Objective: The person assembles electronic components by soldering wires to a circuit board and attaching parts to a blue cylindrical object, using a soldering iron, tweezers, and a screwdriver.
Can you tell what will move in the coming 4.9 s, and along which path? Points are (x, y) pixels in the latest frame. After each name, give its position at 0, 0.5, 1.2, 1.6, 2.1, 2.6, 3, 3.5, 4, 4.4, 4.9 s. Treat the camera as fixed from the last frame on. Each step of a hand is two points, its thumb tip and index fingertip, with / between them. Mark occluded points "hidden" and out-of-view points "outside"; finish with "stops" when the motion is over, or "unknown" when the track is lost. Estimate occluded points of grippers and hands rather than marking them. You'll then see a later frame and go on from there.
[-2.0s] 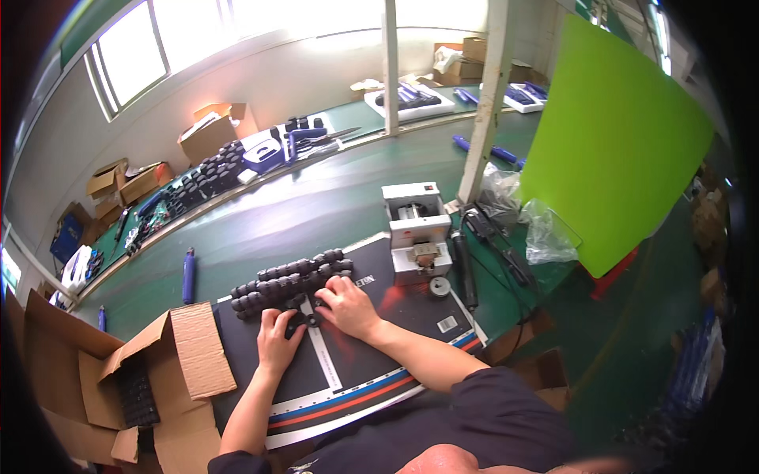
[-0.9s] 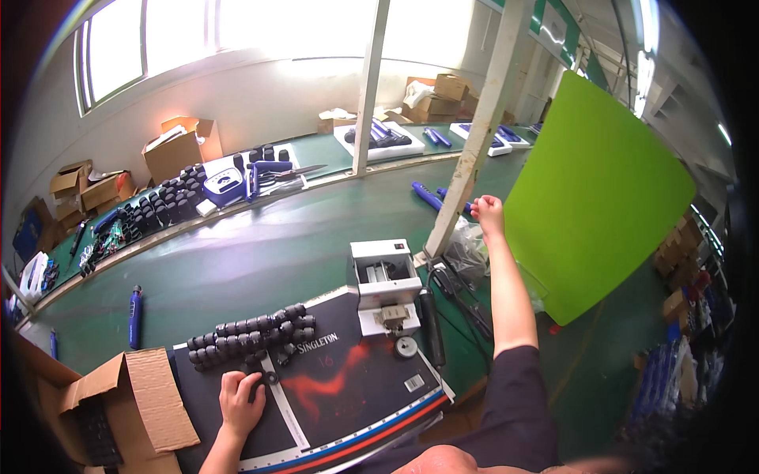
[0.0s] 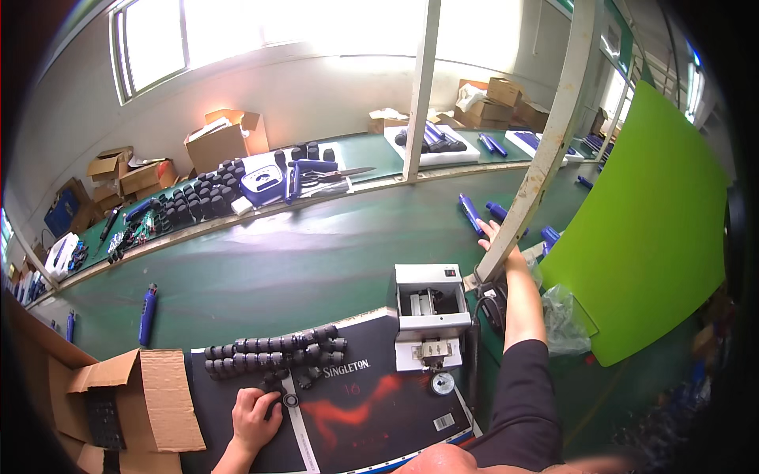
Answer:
blue cylindrical handle: (471, 214) (469, 219) (441, 434) (398, 413) (392, 409) (391, 408) (390, 400) (388, 398) (388, 398) (378, 402) (321, 376)
black electric screwdriver: (471, 365) (471, 365) (471, 365) (475, 357) (555, 370) (491, 366) (488, 350) (476, 374) (471, 378) (511, 365) (479, 360)
left hand: (276, 407)/(276, 397) (276, 408)/(275, 399) (425, 424)/(438, 395) (400, 424)/(399, 393) (398, 422)/(397, 393) (399, 423)/(400, 394) (396, 417)/(396, 388) (395, 414)/(394, 387) (394, 414)/(395, 388) (394, 412)/(394, 389) (330, 364)/(335, 355)
right hand: (479, 243)/(479, 219) (480, 234)/(486, 228) (496, 428)/(499, 411) (469, 350)/(490, 337) (598, 352)/(570, 318) (510, 378)/(543, 300) (498, 349)/(527, 293) (485, 378)/(511, 323) (467, 389)/(488, 338) (536, 342)/(526, 321) (485, 355)/(499, 334)

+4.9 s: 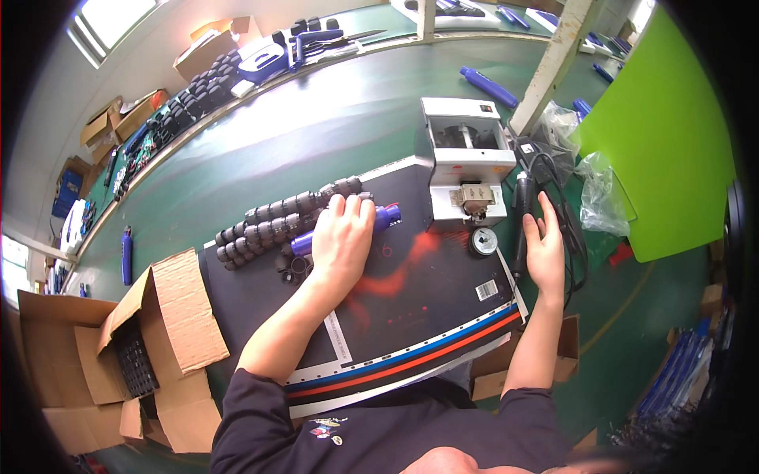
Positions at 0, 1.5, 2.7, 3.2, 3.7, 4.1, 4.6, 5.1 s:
blue cylindrical handle: (346, 230) (371, 256) (371, 272) (189, 173) (196, 196) (183, 213) stops
blue cylindrical handle: (489, 88) (489, 88) (489, 88) (489, 88) (489, 88) (421, 96) (374, 249) (424, 269)
black plastic end cap: hidden (439, 261) (439, 264) (193, 146) (195, 174) stops
left hand: (357, 226)/(361, 213) (397, 273)/(413, 241) (400, 279)/(413, 250) (201, 179)/(178, 161) (203, 201)/(177, 188) (223, 160)/(204, 134) (424, 290)/(415, 215) (419, 285)/(426, 248)
right hand: (529, 214)/(542, 192) (438, 269)/(440, 259) (440, 258)/(440, 265) (470, 263)/(440, 272) (514, 99)/(514, 95) (456, 113)/(457, 109) (459, 278)/(458, 249) (523, 201)/(533, 190)

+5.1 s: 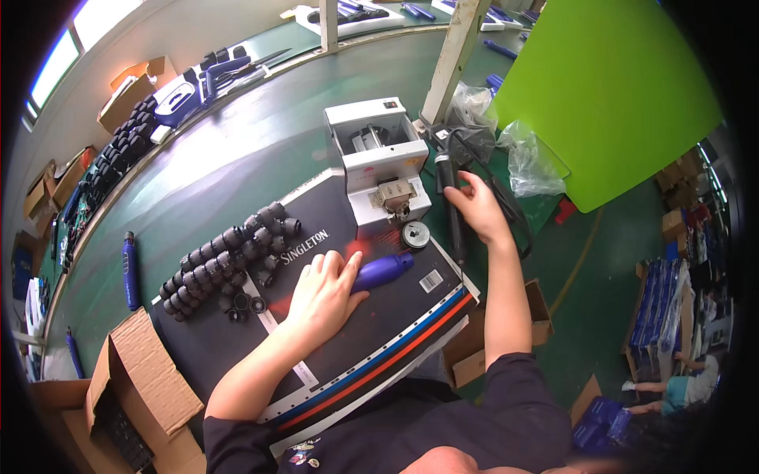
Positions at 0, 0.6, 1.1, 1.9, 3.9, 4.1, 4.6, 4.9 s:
blue cylindrical handle: (362, 277) (361, 271) (361, 270) (363, 269) (349, 249) (353, 251) (360, 263) (359, 265)
black electric screwdriver: (451, 204) (482, 163) (453, 147) (469, 147) (475, 253) (500, 222) (479, 207) (488, 208)
left hand: (363, 294)/(360, 256) (359, 290)/(363, 256) (359, 291)/(364, 256) (358, 291)/(363, 256) (375, 290)/(367, 262) (358, 276)/(349, 240) (356, 287)/(372, 257) (361, 288)/(378, 264)
right hand: (448, 187)/(456, 174) (479, 171)/(498, 105) (445, 141)/(455, 100) (462, 140)/(466, 101) (501, 288)/(500, 186) (529, 232)/(525, 157) (480, 208)/(489, 148) (493, 206)/(502, 148)

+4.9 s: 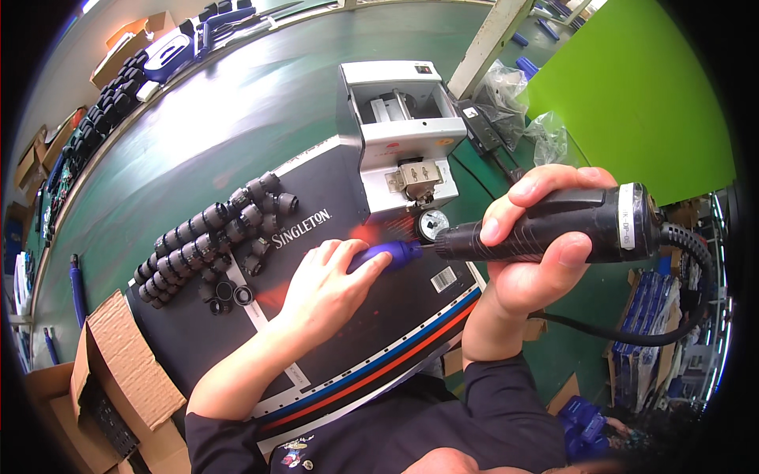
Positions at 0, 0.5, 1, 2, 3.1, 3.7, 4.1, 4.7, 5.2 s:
blue cylindrical handle: (368, 258) (369, 261) (362, 271) (285, 404) (240, 358) (242, 360) (243, 364) (124, 453) (104, 219)
black electric screwdriver: (551, 228) (524, 237) (556, 210) (465, 200) stops
black plastic end cap: hidden hidden hidden (359, 399) (288, 348) (286, 346) (292, 347) outside (95, 160)
left hand: (365, 279)/(388, 255) (365, 281)/(388, 257) (363, 282)/(379, 246) (339, 255)/(314, 226) (294, 312)/(278, 275) (302, 319)/(288, 285) (311, 317)/(292, 281) (331, 327)/(327, 309) (336, 311)/(334, 300)
right hand: (591, 251)/(581, 156) (526, 267)/(535, 169) (592, 202)/(552, 154) (330, 273)/(361, 235) (329, 284)/(317, 262) (336, 290)/(326, 267) (339, 287)/(326, 269) (286, 179)/(276, 142) (162, 131)/(174, 88)

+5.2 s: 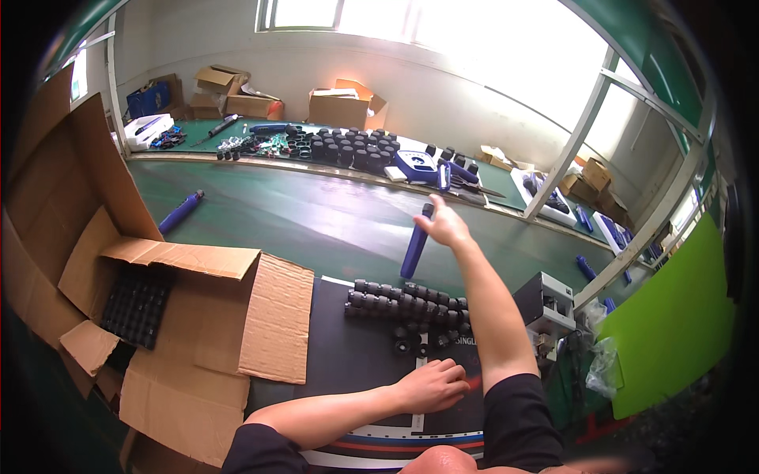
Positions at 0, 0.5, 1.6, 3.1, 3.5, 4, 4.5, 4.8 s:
blue cylindrical handle: (416, 244) (403, 260) stops
black plastic end cap: (428, 210) (410, 235) stops
left hand: (460, 397)/(465, 389) (455, 396)/(459, 390) (429, 368)/(440, 344) (429, 381)/(436, 347) (424, 383)/(432, 352) (422, 395)/(427, 348) (412, 363)/(406, 347) (416, 363)/(422, 333)
right hand: (415, 222)/(431, 202) (409, 241)/(419, 221) (452, 354)/(455, 347) (442, 358)/(450, 339) (441, 360)/(450, 344) (444, 365)/(450, 344) (444, 358)/(450, 341) (444, 349)/(448, 335)

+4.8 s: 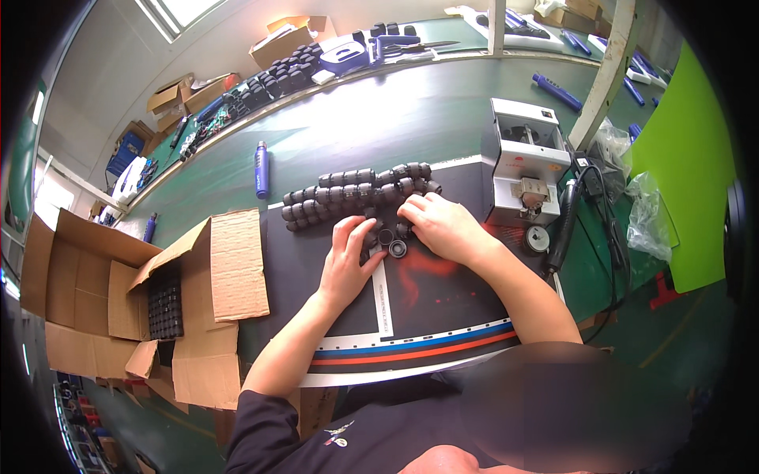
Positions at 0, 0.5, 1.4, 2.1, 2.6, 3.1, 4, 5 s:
blue cylindrical handle: (557, 92) (557, 92) (557, 92) (557, 92) (557, 92) (522, 94) (466, 209) (483, 282)
black electric screwdriver: (563, 225) (563, 225) (563, 225) (563, 225) (563, 225) (563, 225) (563, 225) (675, 222)
left hand: (384, 255)/(370, 222) (383, 258)/(371, 231) (377, 253)/(375, 228) (363, 240)/(353, 214) (355, 242)/(341, 232) (388, 274)/(382, 270) (400, 300)/(409, 252) (486, 297)/(495, 264)
right hand: (410, 231)/(406, 213) (413, 227)/(418, 215) (411, 248)/(418, 222) (411, 232)/(420, 212) (424, 183)/(437, 168) (534, 104)/(547, 91) (498, 266)/(499, 236) (716, 226)/(707, 170)

